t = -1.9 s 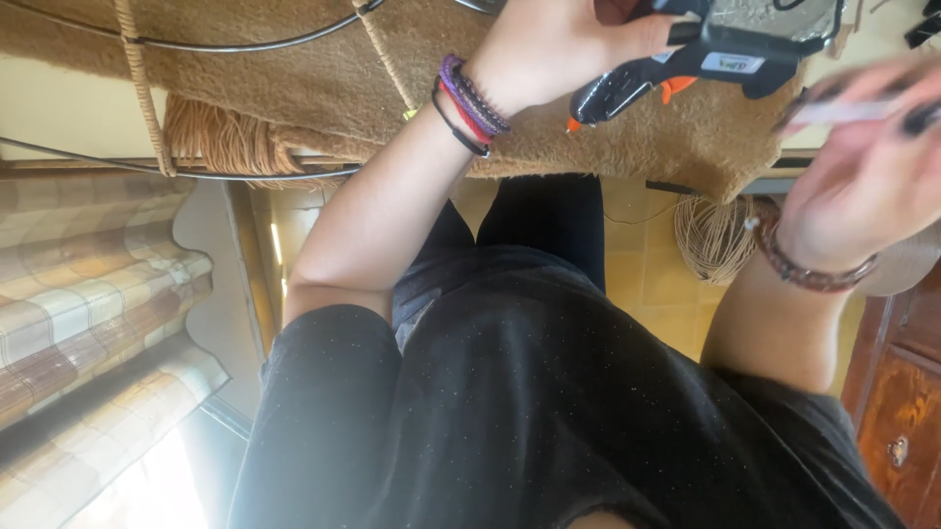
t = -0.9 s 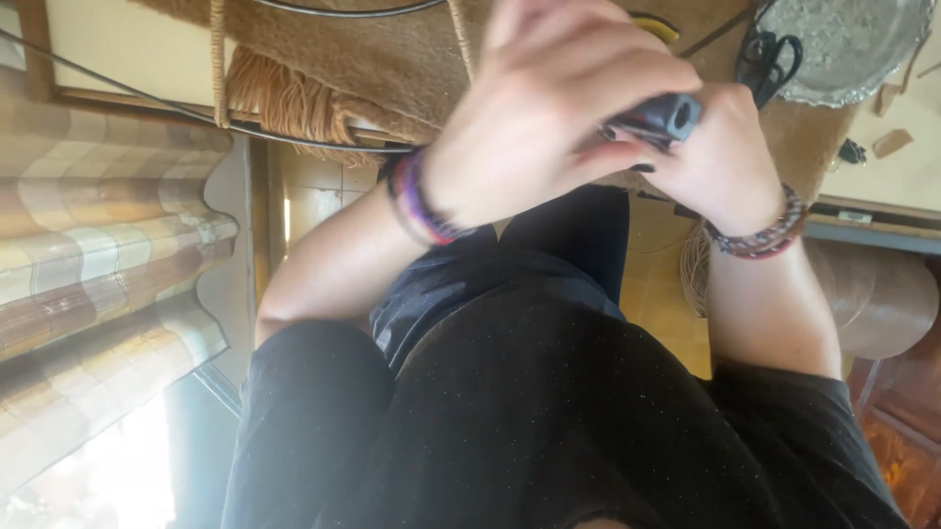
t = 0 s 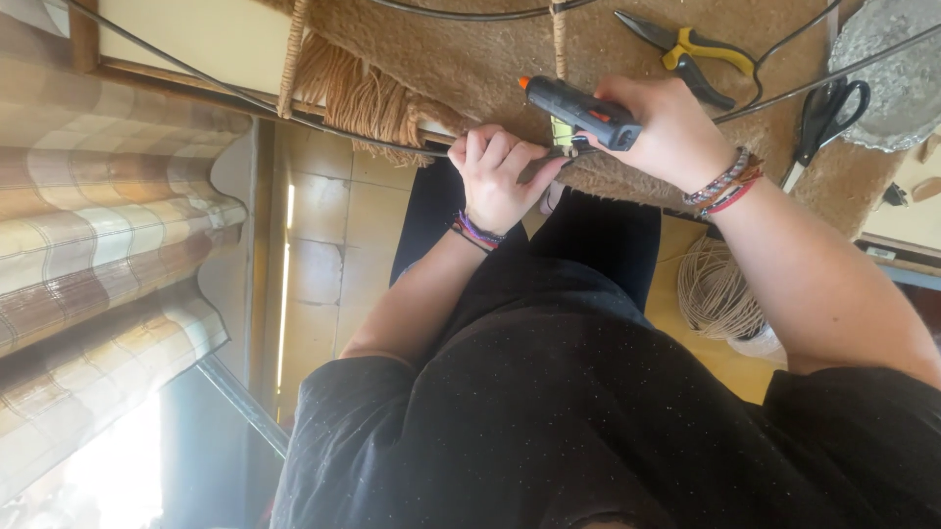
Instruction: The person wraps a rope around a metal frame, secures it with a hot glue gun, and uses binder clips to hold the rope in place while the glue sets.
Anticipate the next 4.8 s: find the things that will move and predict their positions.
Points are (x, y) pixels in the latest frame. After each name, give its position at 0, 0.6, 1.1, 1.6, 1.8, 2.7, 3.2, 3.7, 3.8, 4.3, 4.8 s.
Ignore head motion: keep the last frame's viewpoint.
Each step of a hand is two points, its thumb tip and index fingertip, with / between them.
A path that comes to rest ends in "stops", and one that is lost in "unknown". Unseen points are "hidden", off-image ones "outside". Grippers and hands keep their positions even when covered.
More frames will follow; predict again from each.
black hot glue gun with orange nozzle: (581, 110) (589, 98) (854, 184) (845, 187) (822, 184) (636, 126) (631, 126) (632, 126) (632, 125) (635, 127) (636, 118)
yellow binder clip: (563, 132) (570, 130) (758, 160) (747, 116) stops
left hand: (566, 152)/(541, 154) (566, 154)/(540, 154) (567, 155)/(544, 154) (565, 148)/(566, 135) (562, 146)/(559, 146) (558, 146)/(564, 164) (556, 143)/(565, 168) (553, 143)/(567, 167) (553, 144)/(569, 167) (553, 145)/(566, 168) (561, 151)/(561, 170)
right hand: (584, 132)/(600, 119) (597, 126)/(602, 118) (771, 187)/(820, 145) (786, 181)/(875, 157) (772, 205)/(820, 162) (658, 150)/(662, 97) (654, 152)/(657, 103) (657, 152)/(656, 104) (658, 152)/(657, 106) (658, 152)/(653, 104) (657, 143)/(650, 108)

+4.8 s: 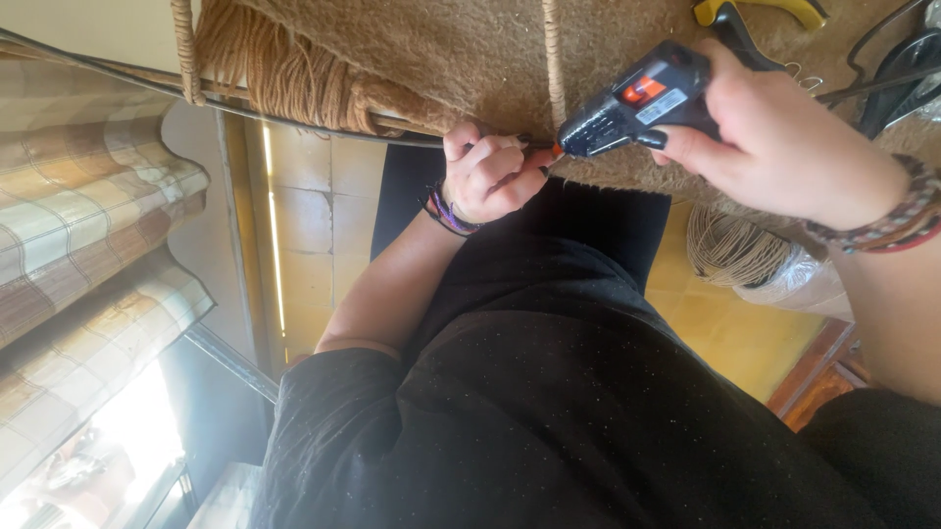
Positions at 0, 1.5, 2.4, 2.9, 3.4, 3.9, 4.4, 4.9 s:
black hot glue gun with orange nozzle: (643, 100) (660, 102) outside outside stops
left hand: (545, 140)/(542, 172) (553, 142)/(527, 163) (563, 145)/(520, 139) (558, 144)/(526, 120) (547, 145)/(527, 138) (551, 152)/(519, 148) (550, 145)/(550, 135) (531, 136)/(555, 131)
right hand: (665, 143)/(661, 91) (683, 139)/(669, 118) outside (697, 177)/(678, 151) (586, 154)/(547, 154) (590, 157)/(550, 146) (625, 156)/(560, 150) (621, 156)/(561, 148)

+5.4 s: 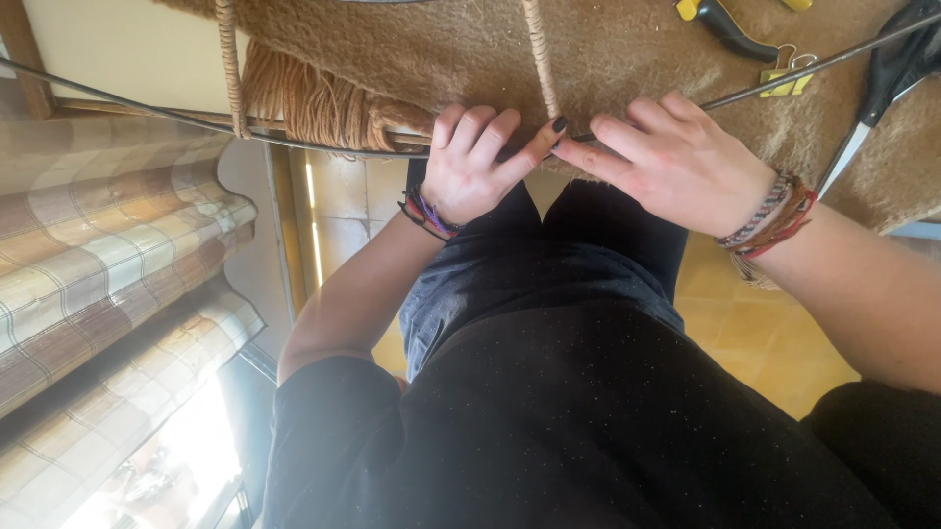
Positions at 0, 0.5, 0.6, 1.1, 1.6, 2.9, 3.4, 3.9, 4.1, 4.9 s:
left hand: (534, 135)/(556, 125) (546, 140)/(550, 120) (546, 145)/(534, 122) (545, 194)/(526, 185) (548, 145)/(517, 120) (544, 132)/(516, 107) (542, 134)/(516, 110) (545, 133)/(514, 112) stops
right hand: (613, 148)/(563, 144) (600, 147)/(558, 140) (601, 146)/(556, 137) (618, 133)/(561, 131) (600, 140)/(560, 129) (595, 145)/(558, 124) (596, 147)/(558, 125) (597, 148)/(558, 126) (600, 145)/(557, 124) (592, 114)/(608, 105)

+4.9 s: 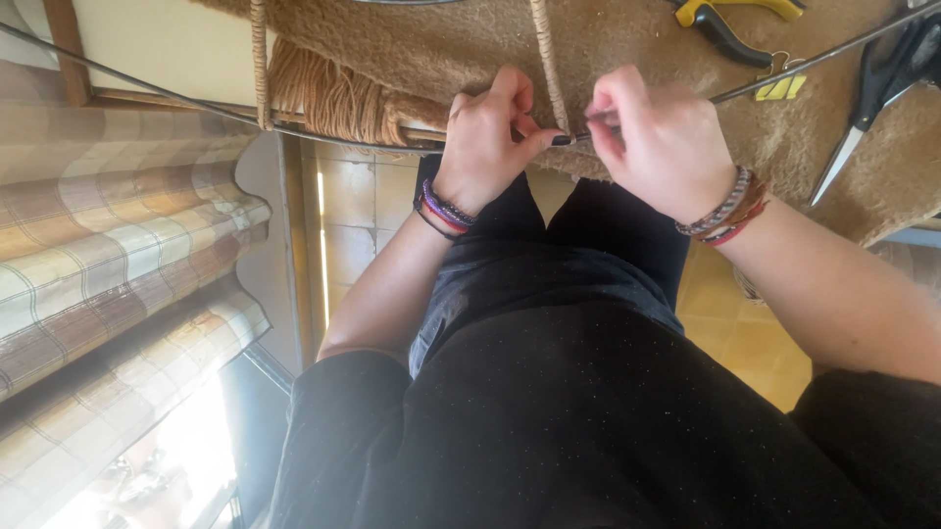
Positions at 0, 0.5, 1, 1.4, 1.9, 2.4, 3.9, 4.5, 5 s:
yellow binder clip: (779, 87) (779, 87) (779, 87) (779, 87) (779, 87) (765, 103) (580, 109) (573, 115) (563, 117)
left hand: (557, 139)/(524, 112) (558, 133)/(527, 119) (551, 126)/(528, 118) (551, 125)/(526, 118) (544, 125)/(528, 116) (544, 125)/(526, 121) (556, 199)/(556, 189) (547, 192)/(556, 178) (545, 188)/(555, 178)
right hand: (596, 117)/(611, 106) (617, 98)/(637, 104) (599, 111)/(626, 115) (672, 125)/(670, 132) (711, 135)/(690, 164) (796, 86)/(803, 92) (603, 113)/(594, 93) (603, 114)/(589, 99) (589, 117)/(579, 104)

